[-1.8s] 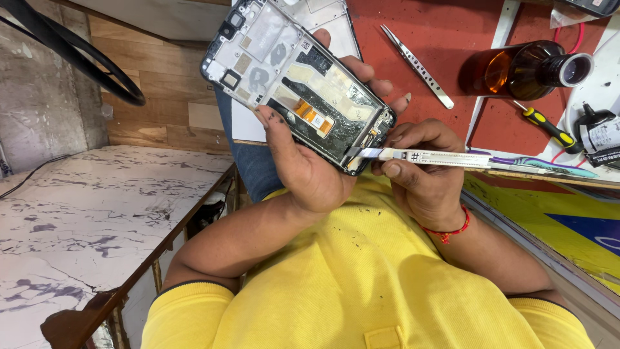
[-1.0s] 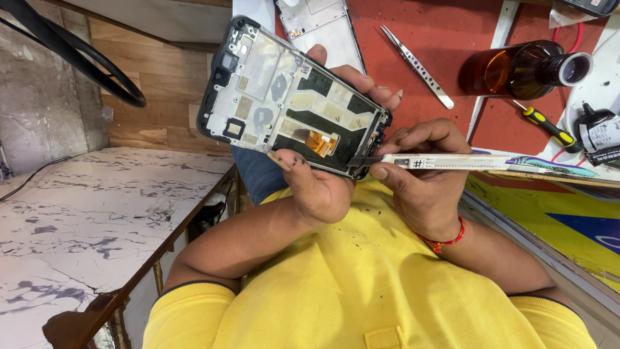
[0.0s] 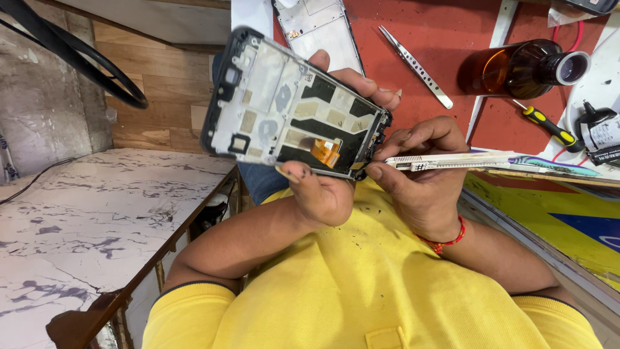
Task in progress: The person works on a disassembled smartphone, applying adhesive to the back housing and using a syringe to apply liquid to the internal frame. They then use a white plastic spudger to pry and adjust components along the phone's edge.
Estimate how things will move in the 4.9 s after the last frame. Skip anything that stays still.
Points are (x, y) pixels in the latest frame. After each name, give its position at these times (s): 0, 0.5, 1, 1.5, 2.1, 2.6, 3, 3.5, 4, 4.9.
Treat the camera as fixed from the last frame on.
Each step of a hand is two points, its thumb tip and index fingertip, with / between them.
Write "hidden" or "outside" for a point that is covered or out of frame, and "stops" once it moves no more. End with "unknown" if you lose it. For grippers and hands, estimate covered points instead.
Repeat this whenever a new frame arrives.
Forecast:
smartphone frame with orange flex cable: (294, 105) (295, 112) (293, 105) (287, 99) (287, 98) (286, 98) (286, 96) (286, 96) (283, 97) (272, 74)
white utility knife: (438, 162) (435, 158) (438, 164) (444, 167) (451, 162) (455, 163) (458, 163) (459, 164) (459, 167) (480, 134)
small black rubber gasket: hidden hidden (361, 174) (365, 171) (369, 167) (372, 167) (373, 165) (374, 165) (375, 163) (414, 116)
left hand: (284, 170)/(320, 64) (289, 186)/(320, 63) (283, 172)/(320, 63) (272, 165)/(313, 66) (272, 163)/(312, 64) (270, 162)/(311, 66) (273, 162)/(311, 63) (272, 162)/(312, 67) (269, 160)/(307, 63) (218, 126)/(299, 47)
right hand: (374, 169)/(410, 145) (373, 169)/(408, 144) (375, 173)/(408, 155) (379, 174)/(413, 161) (386, 167)/(420, 156) (389, 167)/(425, 156) (393, 166)/(428, 156) (395, 166)/(430, 156) (399, 167)/(434, 158) (419, 123)/(451, 112)

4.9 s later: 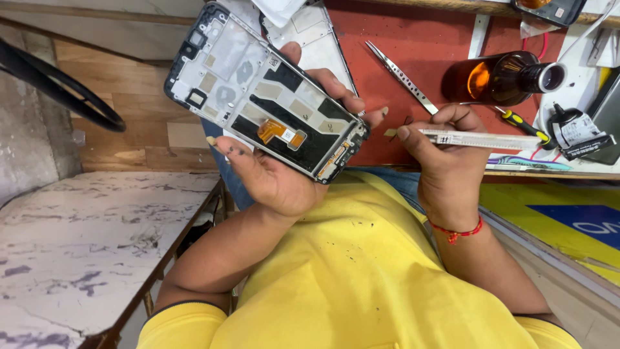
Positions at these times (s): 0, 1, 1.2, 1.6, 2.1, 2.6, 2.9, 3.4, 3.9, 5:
smartphone frame with orange flex cable: (266, 93) (231, 83) (230, 82) (233, 78) (231, 77) (244, 76) (249, 89) (270, 121) (299, 114) (299, 111)
white utility knife: (465, 139) (447, 125) (451, 126) (455, 125) (456, 123) (467, 131) (420, 279) (449, 280) (452, 176) (446, 173)
small black rubber gasket: (404, 126) (384, 103) (386, 103) (390, 102) (375, 101) stops
left hand: (215, 149)/(290, 65) (166, 130)/(263, 65) (166, 130)/(266, 72) (168, 125)/(265, 63) (168, 124)/(264, 61) (195, 119)/(277, 62) (201, 115)/(278, 62) (207, 147)/(304, 107) (243, 138)/(321, 88) (254, 141)/(321, 88)
right hand: (407, 131)/(436, 119) (391, 108)/(426, 103) (394, 110)/(429, 105) (398, 108)/(431, 103) (399, 109)/(428, 109) (418, 117)/(450, 121) (397, 259)/(409, 251) (426, 275)/(435, 258) (407, 173)/(423, 164) (393, 166)/(410, 154)

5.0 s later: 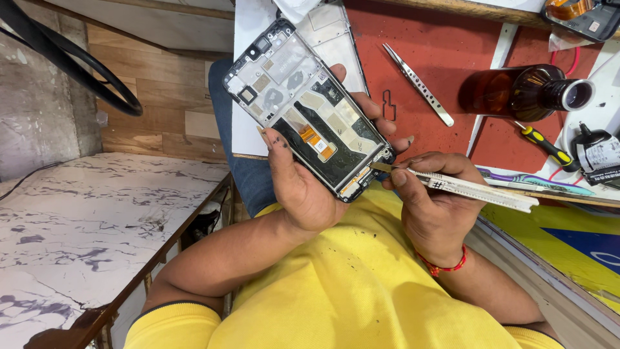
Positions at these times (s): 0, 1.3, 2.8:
white utility knife: (455, 186) (457, 176) (445, 171)
left hand: (260, 136)/(334, 88) (264, 136)/(337, 89) (273, 138)/(337, 89)

